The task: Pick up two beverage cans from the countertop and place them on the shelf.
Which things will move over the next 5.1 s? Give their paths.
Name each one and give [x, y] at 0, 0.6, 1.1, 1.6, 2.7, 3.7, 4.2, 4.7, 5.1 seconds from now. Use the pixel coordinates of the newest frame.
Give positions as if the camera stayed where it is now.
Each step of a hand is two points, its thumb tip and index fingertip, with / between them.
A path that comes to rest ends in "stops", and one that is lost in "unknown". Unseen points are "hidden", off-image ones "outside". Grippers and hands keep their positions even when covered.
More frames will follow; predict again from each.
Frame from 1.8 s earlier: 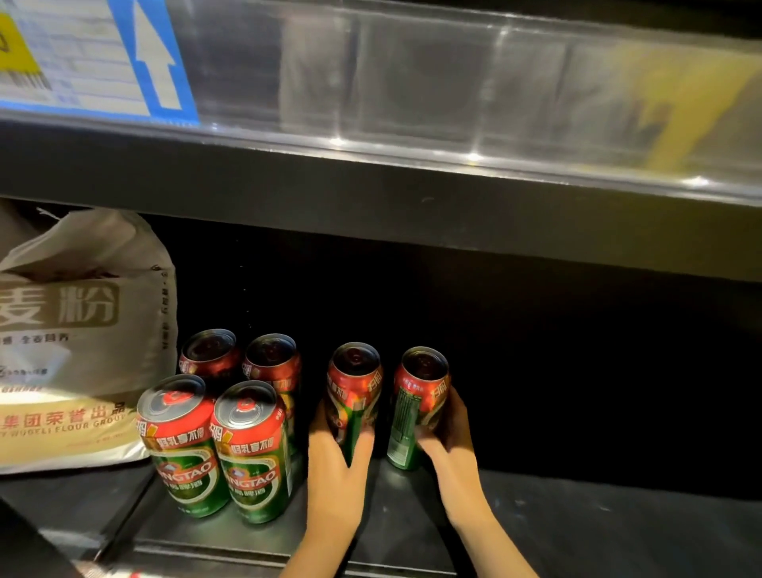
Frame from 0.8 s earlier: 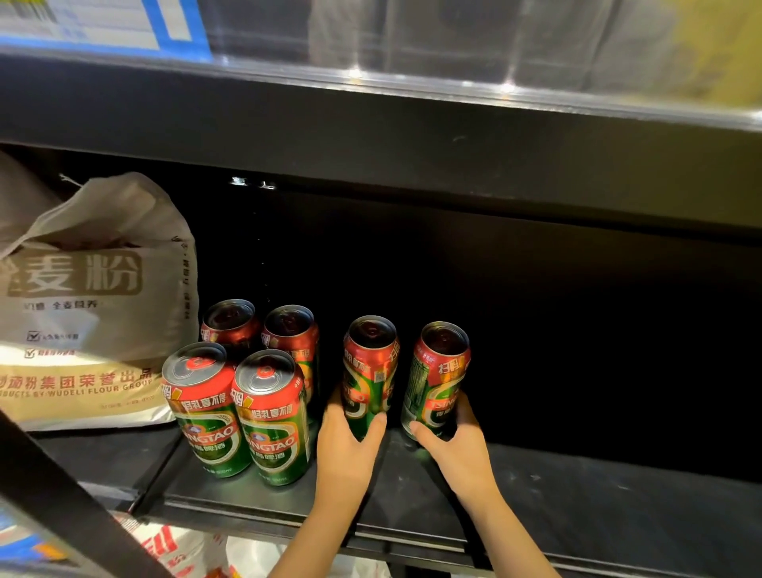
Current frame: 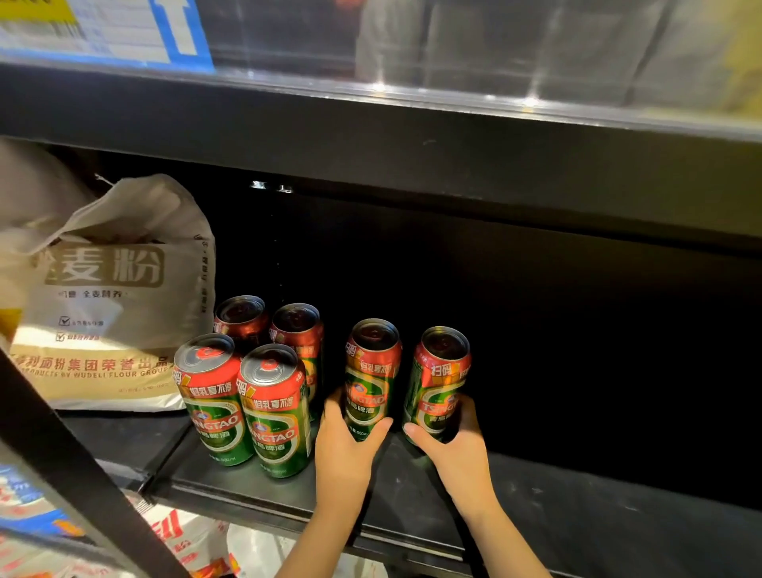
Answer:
green and red Tsingtao can: [370, 372] [371, 375] [371, 377] [364, 379] [355, 376] [352, 387] hidden hidden hidden
green and red Tsingtao can: [437, 381] [438, 387] [430, 388] [421, 388] [411, 388] [405, 398] hidden hidden hidden
left hand: [391, 419]/[350, 394] [384, 421]/[358, 409] [385, 418]/[358, 410] [377, 422]/[345, 403] [365, 417]/[334, 404] [388, 555]/[386, 522] unknown
right hand: [402, 428]/[437, 394] [400, 431]/[434, 396] [400, 433]/[426, 402] [395, 435]/[420, 396] [390, 436]/[414, 398] outside/[505, 556] unknown

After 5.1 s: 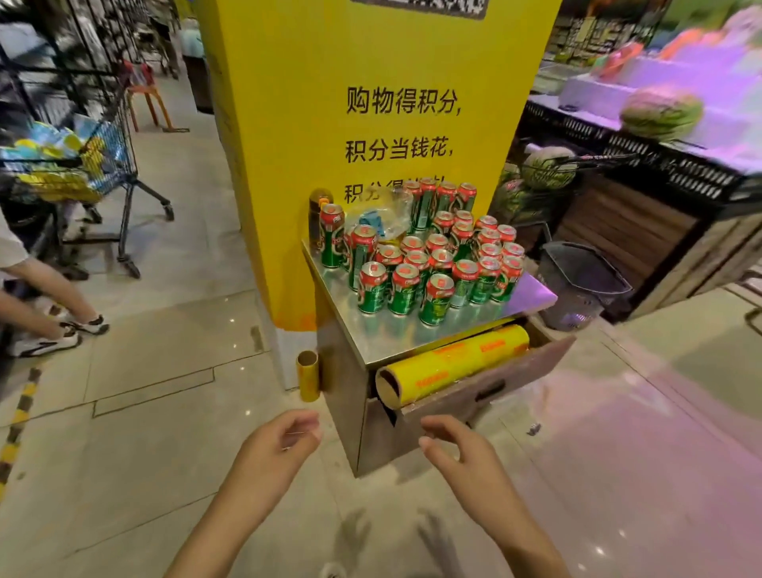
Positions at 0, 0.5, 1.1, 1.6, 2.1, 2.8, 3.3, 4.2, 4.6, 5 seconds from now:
green and red Tsingtao can: [331, 236] [331, 236] [331, 236] [331, 236] [334, 233] [298, 209] [299, 232] outside hidden hidden
green and red Tsingtao can: [361, 256] [361, 256] [361, 256] [363, 257] [365, 257] [358, 222] [361, 205] [218, 508] outside hidden
left hand: [320, 432]/[327, 417] [381, 278]/[383, 271] [345, 254]/[346, 247] [336, 234]/[319, 227] [348, 222]/[331, 207] [312, 179]/[290, 174] [313, 184]/[290, 181] outside unknown
right hand: [420, 439]/[413, 421] [451, 294]/[449, 284] [380, 235]/[383, 216] [350, 246]/[362, 232] [351, 244]/[361, 228] [349, 210]/[357, 191] [355, 177]/[350, 168] [207, 533]/[123, 518] unknown

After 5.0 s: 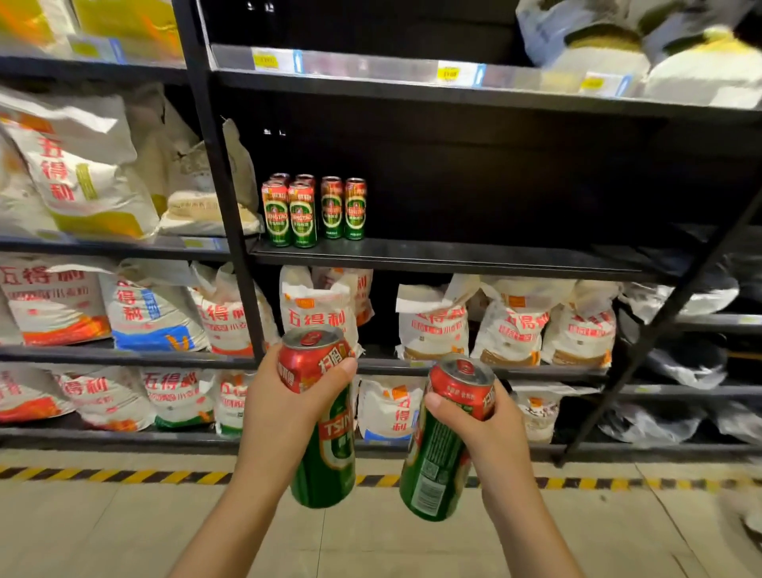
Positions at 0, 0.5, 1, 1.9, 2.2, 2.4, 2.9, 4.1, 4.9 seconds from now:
green and red Tsingtao can: [318, 417] [292, 284] [306, 219] [332, 194] [333, 198] [333, 198] [332, 201] [333, 218] [333, 214]
green and red Tsingtao can: [445, 437] [380, 288] [356, 222] [363, 204] [363, 205] [361, 206] [359, 203] [362, 218] [360, 216]
left hand: [353, 364]/[325, 339] [308, 254]/[290, 244] [324, 206]/[311, 197] [349, 191]/[336, 181] [349, 194]/[333, 188] [347, 194]/[332, 192] [347, 195]/[322, 189] [345, 235]/[322, 228] [338, 236]/[321, 227]
right hand: [428, 408]/[444, 369] [361, 274]/[379, 259] [344, 217]/[361, 208] [353, 203]/[365, 192] [353, 204]/[366, 199] [350, 205]/[362, 202] [349, 203]/[360, 195] [351, 237]/[365, 227] [347, 239]/[361, 228]

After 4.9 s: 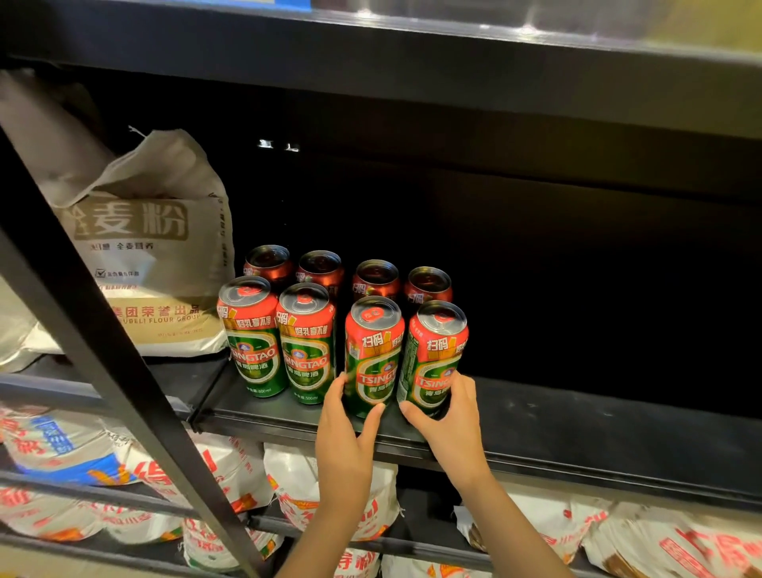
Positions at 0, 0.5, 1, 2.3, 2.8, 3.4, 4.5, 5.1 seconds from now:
green and red Tsingtao can: [431, 359] [429, 359] [427, 359] [422, 356] [421, 357] [416, 365] hidden hidden
left hand: [381, 403]/[345, 371] [363, 400]/[338, 371] [383, 395]/[342, 370] [371, 399]/[339, 375] [371, 398]/[340, 372] [383, 527]/[394, 496] unknown
right hand: [398, 403]/[428, 369] [396, 406]/[433, 366] [400, 408]/[428, 373] [399, 406]/[424, 369] [397, 405]/[425, 367] outside unknown

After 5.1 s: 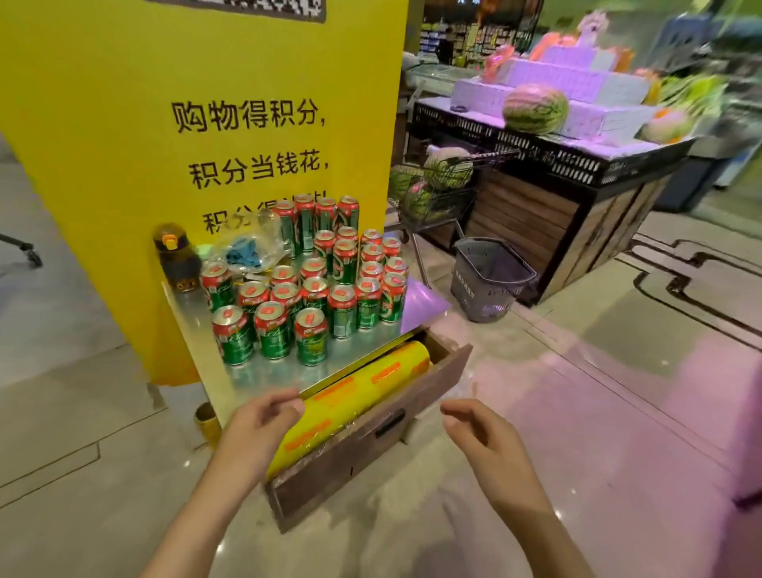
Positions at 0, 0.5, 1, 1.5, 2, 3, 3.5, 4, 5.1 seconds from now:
green and red Tsingtao can: [325, 218] [325, 218] [325, 218] [325, 218] [327, 217] [338, 191] [369, 146] [409, 210] hidden
green and red Tsingtao can: [348, 217] [348, 217] [348, 217] [348, 217] [349, 217] [374, 194] [412, 142] [457, 196] hidden
left hand: [303, 400]/[308, 387] [411, 290]/[407, 285] [357, 236]/[352, 233] [334, 209]/[317, 207] [337, 212]/[317, 208] [353, 178]/[331, 181] [381, 126]/[360, 119] [428, 174]/[389, 172] unknown
right hand: [443, 417]/[435, 408] [491, 299]/[478, 300] [409, 222]/[403, 219] [351, 214]/[358, 202] [341, 222]/[348, 212] [367, 198]/[370, 186] [409, 141]/[406, 129] [466, 188]/[435, 184] unknown

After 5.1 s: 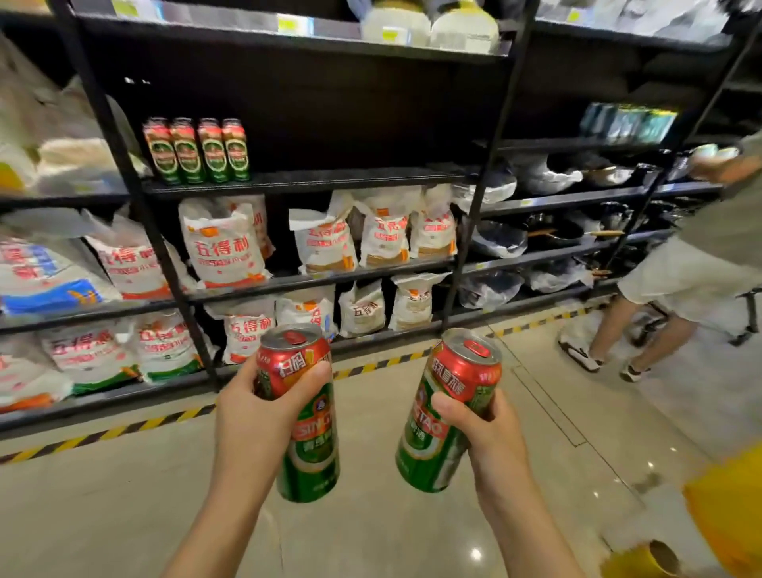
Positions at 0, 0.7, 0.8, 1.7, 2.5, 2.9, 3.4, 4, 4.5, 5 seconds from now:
green and red Tsingtao can: [301, 414] [286, 220] [276, 213] [265, 135] [270, 124] [266, 129] [263, 131] [264, 149] stops
green and red Tsingtao can: [448, 410] [355, 226] [343, 217] [303, 149] [295, 138] [289, 136] [286, 139] [288, 149] stops
left hand: [328, 366]/[300, 343] [292, 203]/[273, 199] [280, 197]/[263, 192] [273, 128]/[261, 127] [281, 121]/[264, 117] [277, 128]/[260, 122] [273, 132]/[257, 124] [279, 159]/[257, 163] [276, 159]/[258, 164] [272, 161]/[256, 165]
right hand: [432, 411]/[442, 366] [338, 219]/[350, 210] [330, 209]/[338, 202] [290, 144]/[300, 141] [286, 136]/[292, 133] [282, 133]/[285, 131] [280, 137]/[282, 132] [279, 160]/[293, 150] stops

